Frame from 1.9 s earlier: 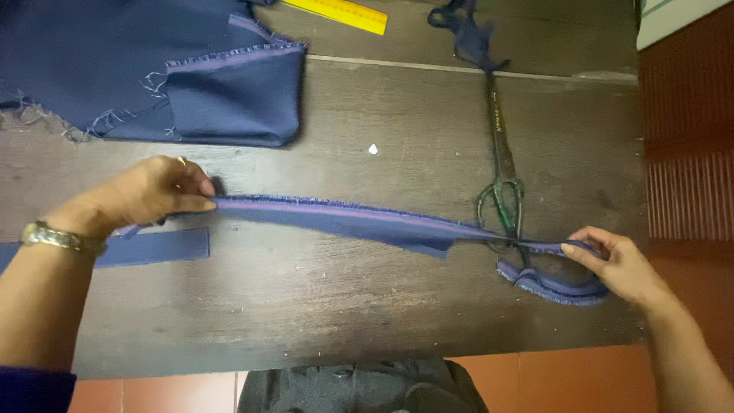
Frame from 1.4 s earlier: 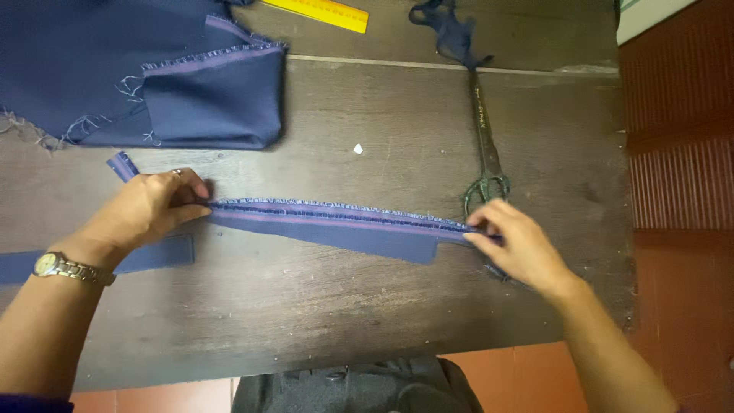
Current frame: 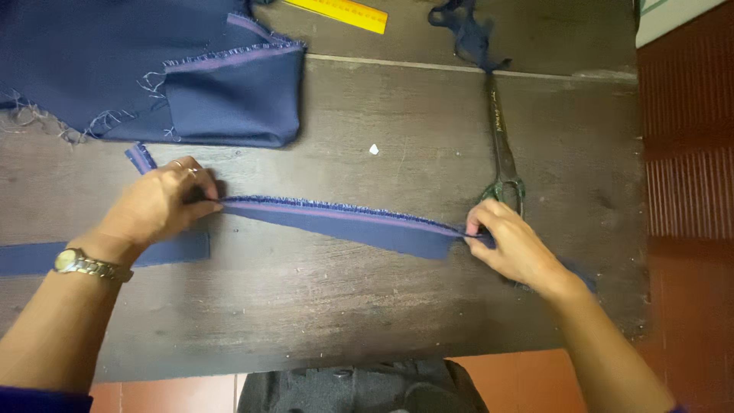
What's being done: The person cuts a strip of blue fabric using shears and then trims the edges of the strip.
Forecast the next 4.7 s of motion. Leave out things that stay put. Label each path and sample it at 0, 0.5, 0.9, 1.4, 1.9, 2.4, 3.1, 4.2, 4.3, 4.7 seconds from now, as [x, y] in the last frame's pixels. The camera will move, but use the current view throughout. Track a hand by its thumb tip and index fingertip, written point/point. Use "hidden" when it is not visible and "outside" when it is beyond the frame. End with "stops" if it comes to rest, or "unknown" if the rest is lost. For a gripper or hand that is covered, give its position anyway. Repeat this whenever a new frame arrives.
blue fabric strip with frayed purple selvage: [344, 218] [323, 223] [326, 228] [333, 229] stops
left hand: [216, 207]/[212, 199] [175, 194]/[177, 189] [181, 213]/[183, 201] [251, 220]/[253, 214] [249, 218]/[252, 215] [251, 215]/[255, 206] [249, 214]/[255, 209] [260, 222]/[264, 207] [257, 220]/[259, 211] [252, 223]/[255, 216]
right hand: [471, 241]/[475, 239] [468, 267]/[459, 263] [450, 274]/[454, 266] [442, 262]/[438, 263] [427, 258]/[426, 256] [429, 256]/[429, 252] [431, 253]/[431, 253] [426, 261]/[421, 258] [426, 260]/[421, 258] [433, 270]/[430, 259]

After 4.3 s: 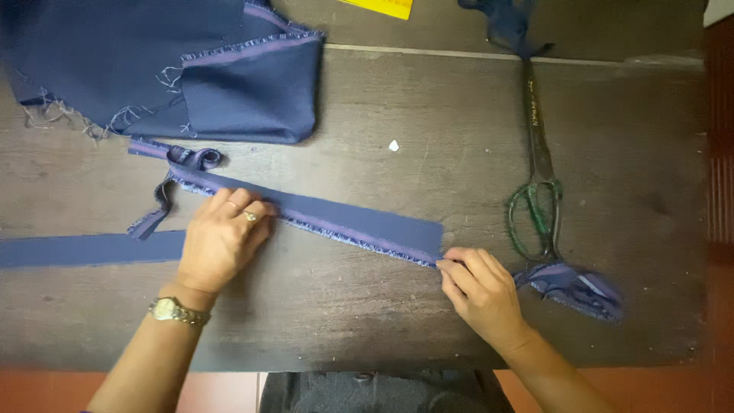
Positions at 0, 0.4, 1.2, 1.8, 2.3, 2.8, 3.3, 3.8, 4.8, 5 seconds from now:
blue fabric strip with frayed purple selvage: [347, 229] [350, 232] [347, 226] [356, 235] [353, 244] [343, 240] [337, 235] [339, 234] [332, 243] [335, 238]
large green-handled shears: [539, 166] [539, 166] [544, 154] [615, 147] [546, 207] [561, 303] [512, 296] [506, 298] [506, 296] [498, 297]
left hand: [270, 219]/[271, 210] [264, 223]/[267, 215] [385, 251]/[389, 239] [510, 289]/[509, 289] [421, 282]/[408, 265] [404, 268]/[360, 237] [404, 269]/[359, 238] [402, 270]/[357, 239] [298, 268]/[286, 238] [312, 270]/[318, 233]
right hand: [447, 266]/[441, 265] [454, 278]/[450, 266] [548, 211]/[573, 174] [567, 180]/[603, 169] [561, 228]/[568, 238] [591, 310]/[589, 341] [513, 309]/[512, 281] [511, 314]/[508, 294] [513, 317]/[511, 286] [502, 312]/[508, 309]

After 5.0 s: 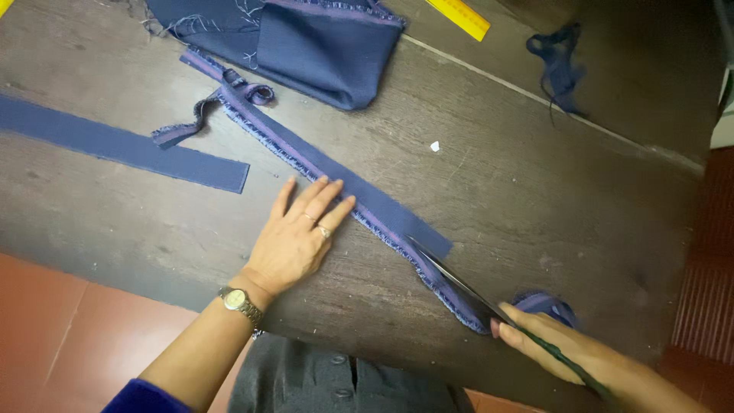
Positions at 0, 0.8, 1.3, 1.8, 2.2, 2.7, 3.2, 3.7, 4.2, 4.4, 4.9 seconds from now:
blue fabric strip with frayed purple selvage: [362, 209] [355, 201] [354, 204] [352, 203] [354, 205] [349, 199] [346, 199] [340, 197] stops
large green-handled shears: [498, 312] [484, 303] [483, 302] [480, 291] [488, 297] [446, 269] [451, 272] [432, 266] [434, 265] [438, 268] [440, 269]
left hand: [327, 234]/[350, 197] [313, 176]/[308, 177] [324, 213]/[340, 192] [327, 228]/[345, 201] [324, 228]/[343, 200] [323, 230]/[340, 200] [321, 230]/[339, 199] [319, 227]/[333, 201] [263, 130]/[261, 131] [261, 128]/[251, 135] [268, 169]/[275, 142]
right hand: [497, 327]/[498, 328] [483, 319]/[474, 319] [481, 319]/[480, 304] [474, 300]/[472, 308] [475, 307]/[500, 323] [433, 275]/[442, 278] [438, 282]/[464, 299] [421, 273]/[423, 269] [420, 271]/[425, 287] [430, 280]/[440, 278] [427, 278]/[434, 278]

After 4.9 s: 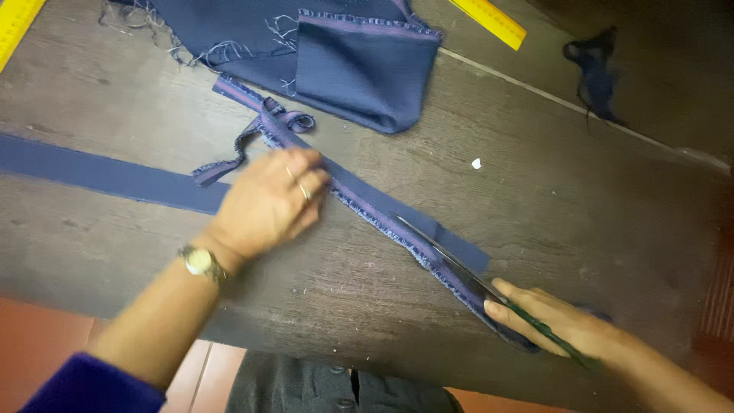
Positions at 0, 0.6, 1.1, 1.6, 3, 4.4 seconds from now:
blue fabric strip with frayed purple selvage: [396, 227] [394, 227] [392, 231] [386, 221] [358, 196] [341, 208]
large green-handled shears: [495, 293] [496, 290] [495, 294] [455, 265] [417, 233] [374, 221]
left hand: [321, 204]/[328, 177] [334, 237]/[349, 202] [334, 237]/[348, 201] [338, 230]/[348, 201] [297, 178]/[306, 161] [291, 172]/[293, 157]
right hand: [488, 306]/[486, 299] [486, 300]/[502, 318] [490, 304]/[494, 305] [448, 276]/[476, 298] [420, 256]/[453, 278] [376, 245]/[401, 254]

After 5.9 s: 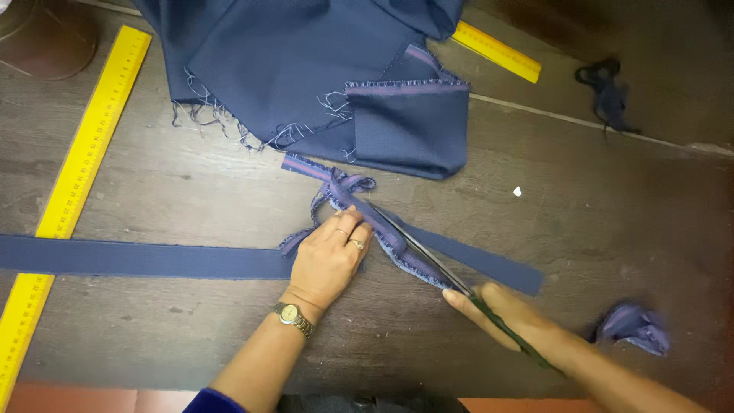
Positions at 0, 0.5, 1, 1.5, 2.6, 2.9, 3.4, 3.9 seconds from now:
blue fabric strip with frayed purple selvage: [413, 262] [428, 268] [454, 276] [461, 282] [519, 285] outside [620, 275] [149, 267]
large green-handled shears: [464, 289] [616, 254] [657, 180] [679, 200] [679, 200] [679, 200] [679, 200] hidden
tapered blue fabric offcut: [482, 260] [482, 260] [482, 260] [447, 244] [601, 108] stops
left hand: [367, 234]/[367, 227] [372, 236]/[369, 229] [385, 231]/[383, 225] [390, 236]/[387, 228] [594, 318]/[580, 313] outside/[713, 269] [421, 346]/[397, 368] outside
right hand: [445, 294]/[485, 313] [588, 266]/[608, 276] [650, 215]/[675, 196] [501, 263]/[504, 254] [556, 330]/[559, 292] outside outside [389, 211]/[377, 219]

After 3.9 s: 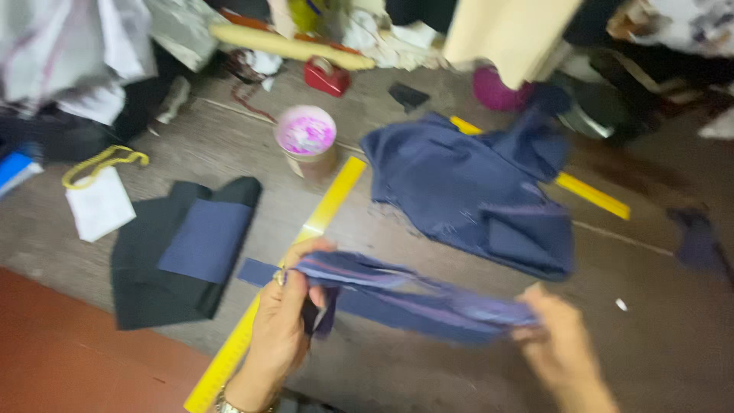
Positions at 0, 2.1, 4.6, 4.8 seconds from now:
blue fabric strip with frayed purple selvage: [407, 289] [227, 149] stops
thin white fabric scrap: hidden [226, 99] [715, 259] [715, 259]
left hand: [297, 269]/[329, 247] [223, 103]/[226, 97] [354, 313]/[350, 309] [337, 299]/[334, 294]

